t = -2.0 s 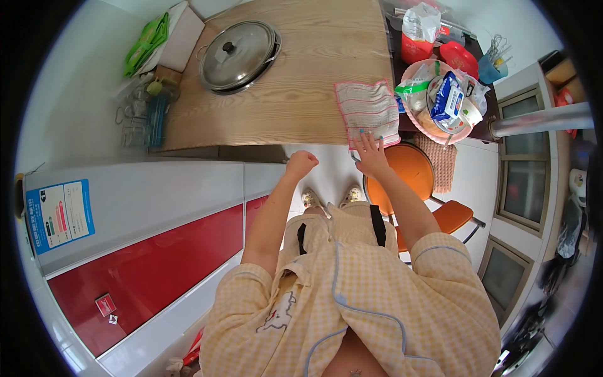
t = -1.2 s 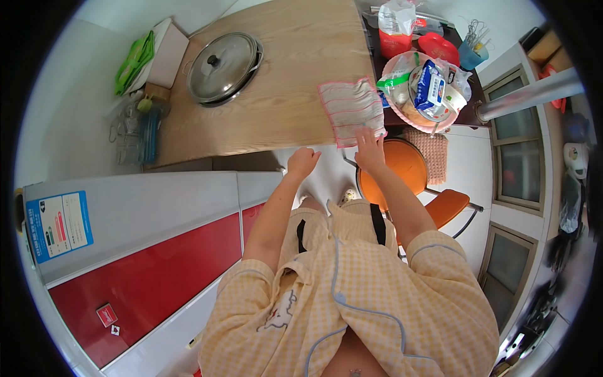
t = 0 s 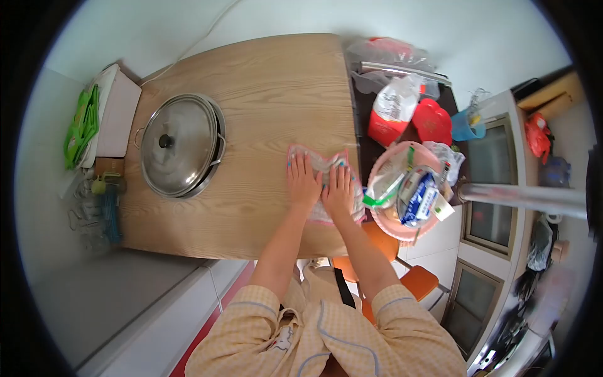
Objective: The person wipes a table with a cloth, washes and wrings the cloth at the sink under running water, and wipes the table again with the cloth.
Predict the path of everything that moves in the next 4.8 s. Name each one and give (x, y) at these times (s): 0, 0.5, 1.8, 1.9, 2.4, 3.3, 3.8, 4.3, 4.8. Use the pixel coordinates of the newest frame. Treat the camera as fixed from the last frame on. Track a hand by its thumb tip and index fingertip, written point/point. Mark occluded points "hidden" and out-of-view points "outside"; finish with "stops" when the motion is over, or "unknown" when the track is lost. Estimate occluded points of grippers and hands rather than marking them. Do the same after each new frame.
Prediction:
striped cloth with pink edging: (322, 185) (322, 92) (324, 232) (323, 225) (319, 136) (316, 53) (309, 106) (299, 186) (292, 144)
left hand: (320, 172)/(305, 155) (319, 76)/(308, 63) (320, 235)/(311, 218) (320, 223)/(308, 207) (315, 126)/(306, 110) (311, 44)/(308, 36) (305, 103)/(299, 88) (297, 187)/(287, 168) (289, 139)/(279, 122)
right hand: (326, 187)/(334, 166) (322, 89)/(331, 74) (325, 236)/(335, 218) (325, 225)/(334, 207) (319, 130)/(329, 113) (319, 46)/(327, 35) (310, 104)/(319, 90) (300, 188)/(310, 169) (292, 140)/(300, 122)

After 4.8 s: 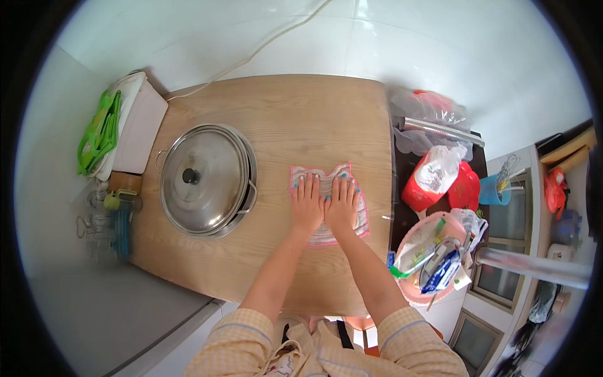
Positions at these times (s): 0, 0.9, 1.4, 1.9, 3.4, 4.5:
striped cloth with pink edging: (327, 204) (324, 99) (320, 121) (306, 218) (312, 111) (316, 104)
left hand: (324, 198)/(316, 179) (318, 89)/(314, 78) (317, 117)/(312, 102) (302, 218)/(295, 198) (321, 119)/(322, 102) (332, 110)/(323, 91)
right hand: (326, 200)/(338, 180) (325, 90)/(331, 79) (321, 118)/(327, 105) (305, 226)/(313, 208) (353, 142)/(364, 126) (353, 145)/(365, 129)

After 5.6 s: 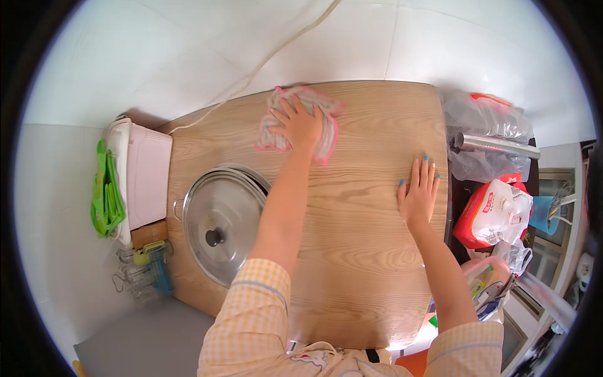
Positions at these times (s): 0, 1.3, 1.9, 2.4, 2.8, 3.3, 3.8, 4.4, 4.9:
striped cloth with pink edging: (300, 123) (279, 136) (292, 161) (290, 147) (292, 162) (291, 154) (292, 153) (321, 200) (337, 209)
left hand: (318, 110)/(294, 98) (290, 120)/(263, 114) (313, 177)/(289, 155) (311, 144)/(283, 121) (314, 195)/(286, 165) (308, 166)/(280, 141) (307, 153)/(281, 130) (336, 239)/(329, 213) (307, 283)/(308, 272)

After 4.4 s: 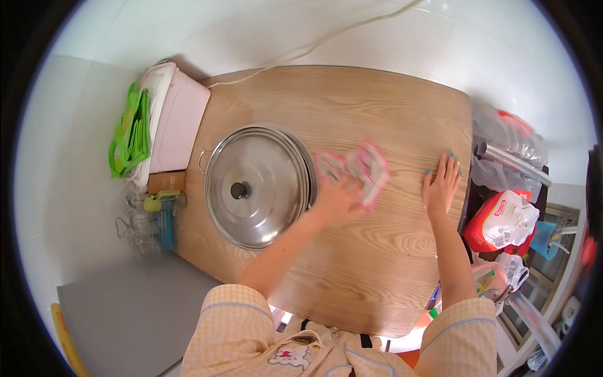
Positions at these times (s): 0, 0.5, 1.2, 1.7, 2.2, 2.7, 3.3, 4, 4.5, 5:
striped cloth with pink edging: (352, 173) (364, 186) (344, 107) (374, 167) (320, 83) (320, 127) (323, 105) (288, 91) (231, 107) (258, 104)
left hand: (362, 211)/(360, 186) (324, 252)/(328, 239) (331, 254)/(339, 236) (329, 252)/(337, 235) (329, 250)/(338, 235) (334, 262)/(342, 253) (343, 92)/(325, 72) (291, 90)/(286, 72) (230, 109)/(220, 97) (262, 126)/(268, 103)
right hand: (431, 172)/(445, 155) (382, 189)/(383, 167) (319, 117)/(316, 99) (347, 182)/(341, 157) (293, 92)/(292, 76) (360, 123)/(366, 103) unknown

